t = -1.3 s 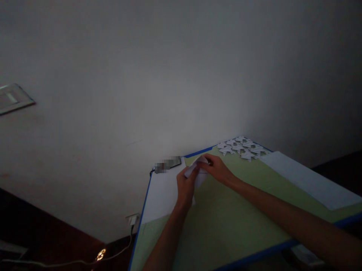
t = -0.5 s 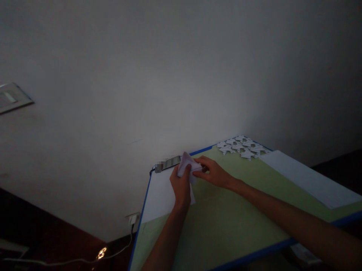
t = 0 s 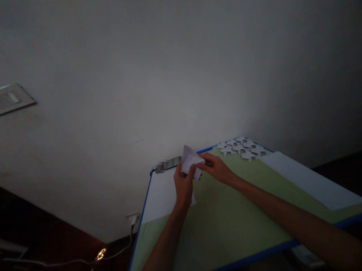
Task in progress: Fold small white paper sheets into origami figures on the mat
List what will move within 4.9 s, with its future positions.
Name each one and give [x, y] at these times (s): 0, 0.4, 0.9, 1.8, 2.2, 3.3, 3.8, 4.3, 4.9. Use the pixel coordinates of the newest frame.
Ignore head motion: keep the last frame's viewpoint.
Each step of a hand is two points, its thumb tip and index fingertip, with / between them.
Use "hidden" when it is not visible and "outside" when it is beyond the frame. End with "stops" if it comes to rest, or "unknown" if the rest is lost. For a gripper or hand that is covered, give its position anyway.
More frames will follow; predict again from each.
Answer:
folded white origami paper: [192, 162] [191, 164] [193, 164] [196, 169] [197, 171] [192, 171] [195, 170] [191, 169] [190, 170]
left hand: [195, 165]/[188, 159] [192, 165]/[186, 159] [197, 165]/[191, 160] [195, 167]/[193, 162] [193, 166]/[192, 163] [188, 173]/[189, 163] [194, 167]/[193, 163] [188, 164]/[185, 163] [188, 165]/[185, 164]
right hand: [197, 165]/[193, 158] [197, 164]/[192, 163] [199, 162]/[195, 167] [200, 165]/[193, 161] [196, 166]/[192, 163] [199, 171]/[194, 167] [198, 165]/[196, 164] [198, 164]/[191, 159] [197, 168]/[194, 162]

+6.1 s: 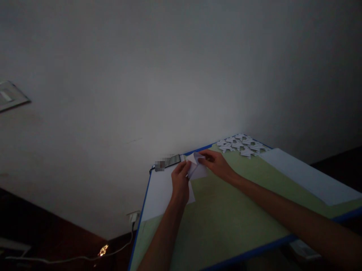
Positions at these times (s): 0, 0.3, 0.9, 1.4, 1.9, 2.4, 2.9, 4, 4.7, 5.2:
folded white origami paper: [196, 166] [198, 166] [203, 168] [203, 170] [201, 166] [199, 168] [198, 166] [202, 171] [202, 171] [201, 167]
left hand: [191, 162]/[191, 161] [193, 162]/[194, 164] [195, 165]/[196, 167] [195, 166]/[196, 168] [197, 165]/[197, 165] [196, 165]/[196, 165] [194, 164]/[193, 164] [196, 166]/[197, 166] [195, 166]/[196, 167] [197, 164]/[195, 162]
right hand: [198, 159]/[196, 157] [199, 160]/[195, 159] [201, 163]/[197, 162] [201, 163]/[196, 162] [203, 161]/[196, 158] [202, 162]/[194, 160] [200, 160]/[197, 153] [198, 162]/[198, 164] [198, 162]/[197, 164] [198, 161]/[197, 159]

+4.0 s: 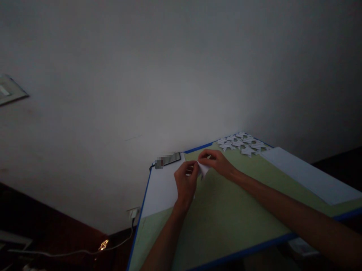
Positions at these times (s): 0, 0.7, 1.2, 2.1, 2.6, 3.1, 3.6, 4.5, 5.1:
folded white origami paper: [203, 169] [203, 169] [202, 165] [200, 165] [202, 162] [201, 163] [202, 166] [205, 166] [206, 158]
right hand: [199, 160]/[199, 162] [199, 160]/[198, 162] [199, 159]/[198, 157] [198, 159]/[197, 158] [200, 156]/[199, 155] [200, 156]/[199, 155] [198, 156]/[198, 158] [199, 156]/[199, 158] [203, 148]/[203, 150]

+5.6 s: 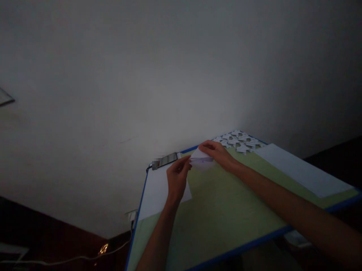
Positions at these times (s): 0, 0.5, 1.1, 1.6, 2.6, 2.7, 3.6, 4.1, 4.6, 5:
folded white origami paper: [201, 159] [199, 160] [198, 164] [198, 165] [199, 166] [198, 166] [202, 170] [203, 176] [199, 170] [195, 169]
left hand: [191, 162]/[190, 157] [192, 162]/[190, 155] [187, 162]/[188, 156] [191, 161]/[189, 160] [193, 162]/[192, 162] [192, 161]/[191, 162] [196, 162]/[194, 169] [195, 162]/[195, 170] [191, 160]/[191, 167] [188, 158]/[188, 165]
right hand: [199, 147]/[199, 149] [198, 149]/[198, 150] [198, 153]/[193, 153] [197, 154]/[192, 155] [194, 159]/[195, 160] [195, 158]/[194, 160] [196, 158]/[202, 165] [194, 162]/[202, 168] [201, 145]/[194, 159] [195, 163]/[194, 161]

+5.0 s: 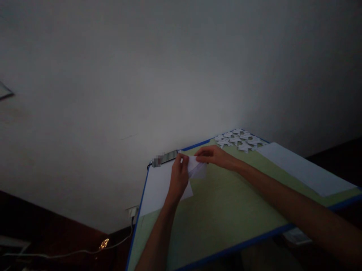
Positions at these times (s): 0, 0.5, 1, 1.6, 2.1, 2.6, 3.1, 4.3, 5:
folded white origami paper: [196, 166] [195, 159] [196, 159] [197, 159] [196, 157] [194, 156] [196, 159] [192, 158] [192, 163]
left hand: [189, 155]/[189, 163] [200, 162]/[194, 155] [193, 159]/[191, 158] [194, 159]/[191, 155] [193, 159]/[189, 154] [191, 158]/[190, 158] [195, 160]/[195, 159] [191, 158]/[190, 158] [189, 159]/[190, 162]
right hand: [196, 160]/[195, 159] [198, 155]/[195, 151] [200, 156]/[198, 150] [197, 158]/[196, 149] [195, 163]/[191, 154] [195, 159]/[193, 155] [196, 152]/[196, 152] [196, 156]/[195, 155] [192, 161]/[194, 161]

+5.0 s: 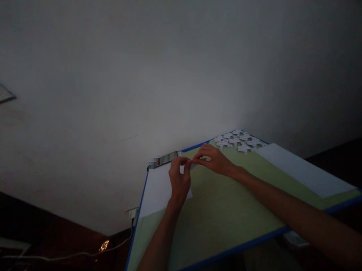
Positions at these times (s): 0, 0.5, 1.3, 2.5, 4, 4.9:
folded white origami paper: [192, 164] [192, 166] [194, 163] [196, 165] [209, 149] [194, 160]
right hand: [193, 163]/[194, 162] [192, 162]/[201, 162] [196, 157]/[197, 159] [195, 159]/[195, 161] [209, 144]/[208, 146] [197, 155]/[198, 156]

